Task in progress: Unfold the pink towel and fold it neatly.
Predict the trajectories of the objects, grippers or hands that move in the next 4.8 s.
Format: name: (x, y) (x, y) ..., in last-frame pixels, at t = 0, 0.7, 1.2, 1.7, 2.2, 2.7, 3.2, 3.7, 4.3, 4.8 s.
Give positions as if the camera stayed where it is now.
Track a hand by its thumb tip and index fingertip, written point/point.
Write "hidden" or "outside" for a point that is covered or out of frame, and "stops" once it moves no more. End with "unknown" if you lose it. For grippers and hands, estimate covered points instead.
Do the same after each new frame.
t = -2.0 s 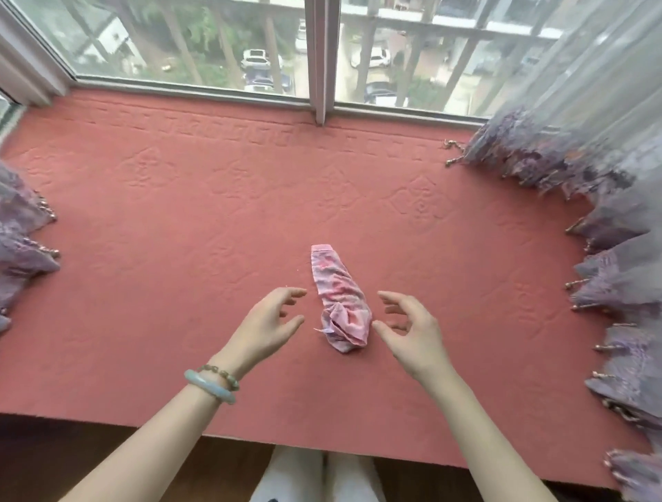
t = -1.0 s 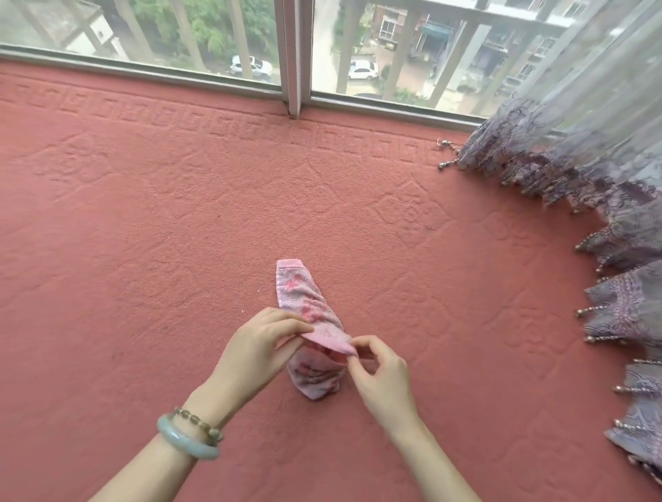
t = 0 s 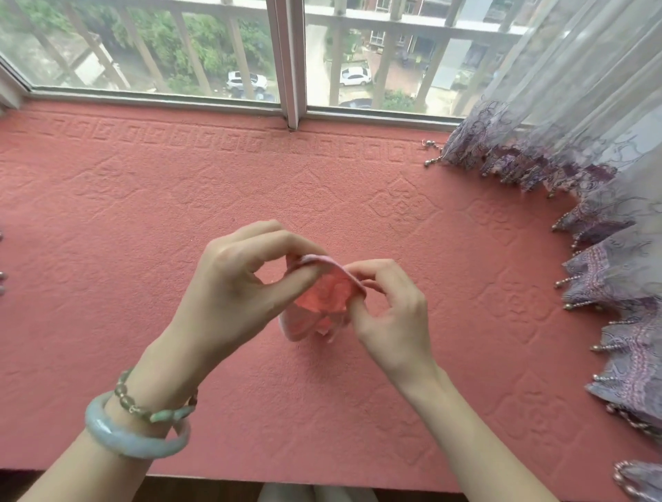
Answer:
pink towel: (319, 300) (299, 271) (315, 196) (323, 329) (326, 310) (326, 304) (326, 303) (308, 295) (288, 304) (293, 298)
left hand: (322, 259)/(325, 254) (234, 214)/(236, 203) (204, 155)/(204, 135) (240, 383)/(247, 380) (269, 285)/(270, 280) (272, 269)/(271, 268) (387, 348)/(395, 329) (340, 320)/(334, 308) (261, 318)/(257, 320) (286, 317)/(279, 285)
right hand: (349, 288)/(344, 275) (382, 269)/(378, 268) (422, 175)/(408, 160) (395, 389)/(383, 389) (389, 299)/(390, 293) (381, 280)/(381, 275) (383, 286)/(385, 282) (345, 263)/(352, 255) (262, 269)/(267, 265) (313, 320)/(317, 283)

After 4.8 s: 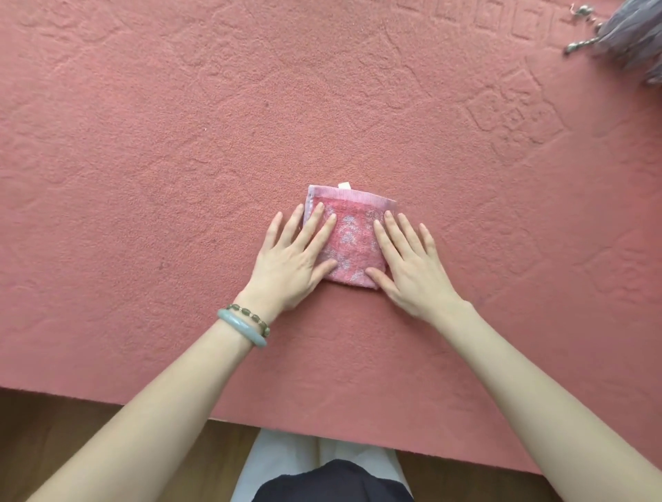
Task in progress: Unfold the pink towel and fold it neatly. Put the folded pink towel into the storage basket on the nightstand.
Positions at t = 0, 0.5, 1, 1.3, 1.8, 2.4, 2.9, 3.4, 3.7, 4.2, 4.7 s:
pink towel: (349, 236) (348, 237) (349, 238) (369, 253) outside hidden hidden hidden hidden hidden hidden
left hand: (334, 259)/(328, 213) (328, 242)/(311, 202) (325, 227)/(318, 222) (335, 243)/(344, 234) unknown
right hand: (368, 266)/(380, 218) (381, 235)/(391, 225) (370, 231)/(377, 227) (399, 243)/(410, 231) outside unknown

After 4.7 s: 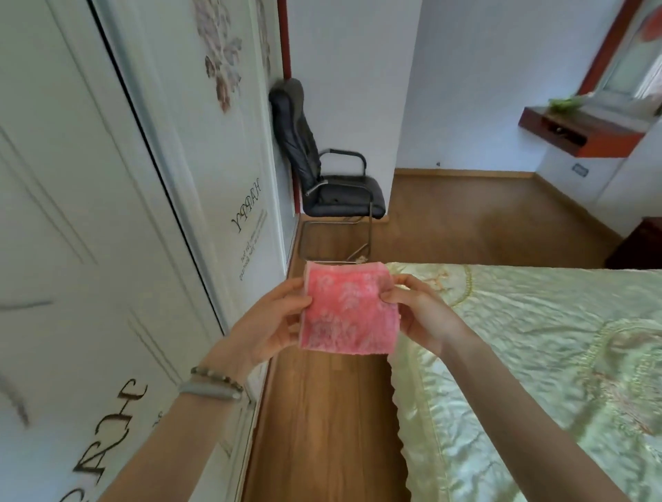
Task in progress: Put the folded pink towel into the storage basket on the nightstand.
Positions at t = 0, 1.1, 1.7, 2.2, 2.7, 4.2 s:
pink towel: (350, 308) (391, 173) (411, 147) (454, 144) (513, 138) outside
left hand: (312, 298)/(323, 287) (377, 151)/(381, 148) (398, 125)/(403, 124) (444, 122)/(449, 119) (503, 116)/(509, 114) outside
right hand: (379, 298)/(378, 286) (406, 149)/(406, 148) (419, 129)/(422, 126) (462, 127)/(465, 126) (521, 119)/(525, 118) outside

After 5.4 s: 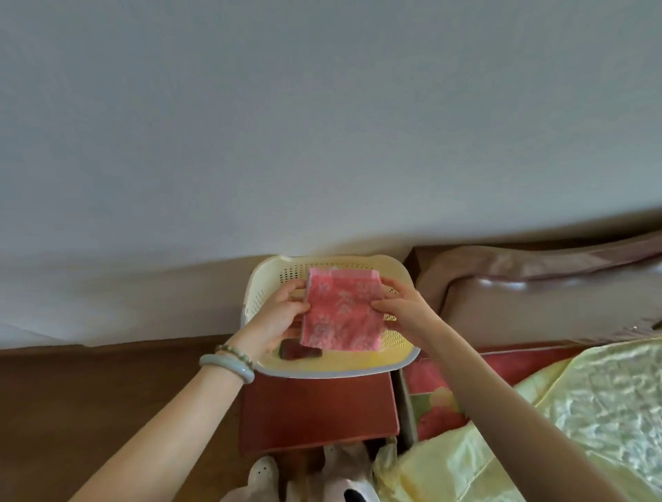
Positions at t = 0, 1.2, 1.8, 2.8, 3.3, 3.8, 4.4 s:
pink towel: (343, 309) (349, 331) (349, 331) hidden hidden hidden hidden
left hand: (306, 303)/(316, 283) (325, 302)/(315, 278) (342, 309)/(325, 234) unknown
right hand: (372, 307)/(370, 281) (364, 306)/(365, 278) (396, 302)/(401, 239) unknown

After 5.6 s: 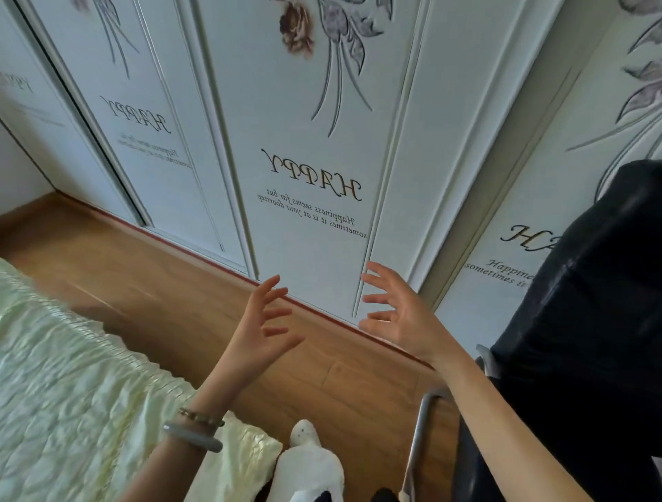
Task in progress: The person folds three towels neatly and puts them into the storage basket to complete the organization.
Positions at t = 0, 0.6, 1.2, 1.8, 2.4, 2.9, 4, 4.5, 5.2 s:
left hand: (305, 334)/(280, 276) (240, 203)/(209, 175) (177, 144)/(137, 127) (50, 105)/(6, 90) outside outside outside outside outside
right hand: (354, 322)/(363, 263) (265, 188)/(260, 154) (186, 129)/(169, 98) (76, 97)/(57, 68) outside outside outside outside outside

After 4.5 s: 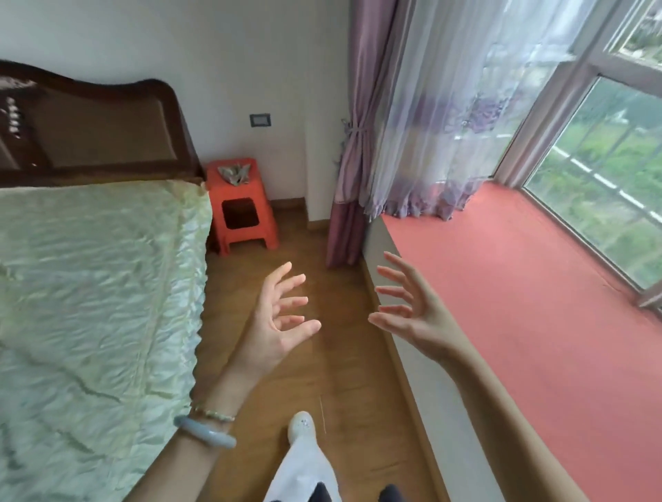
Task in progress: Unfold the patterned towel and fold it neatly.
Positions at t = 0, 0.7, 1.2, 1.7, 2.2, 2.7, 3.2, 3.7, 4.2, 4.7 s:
brown plaid patterned towel: (235, 174) (235, 174) (235, 174) (235, 174) (235, 174) (235, 174) (235, 170) (229, 165) (231, 170) (222, 134)
left hand: (317, 326)/(292, 267) (264, 158)/(245, 128) (247, 107)/(231, 94) (220, 105)/(215, 93) (216, 126)/(216, 116) (234, 164)/(232, 161) (223, 169)/(223, 168) (213, 169)/(213, 160) (210, 167)/(210, 164) (196, 135)/(197, 134)
right hand: (369, 318)/(381, 254) (290, 148)/(294, 115) (266, 97)/(264, 76) (240, 95)/(239, 82) (239, 124)/(236, 114) (247, 168)/(243, 167) (247, 169)/(246, 169) (245, 161)/(246, 159) (249, 185)/(246, 180) (243, 128)/(240, 126)

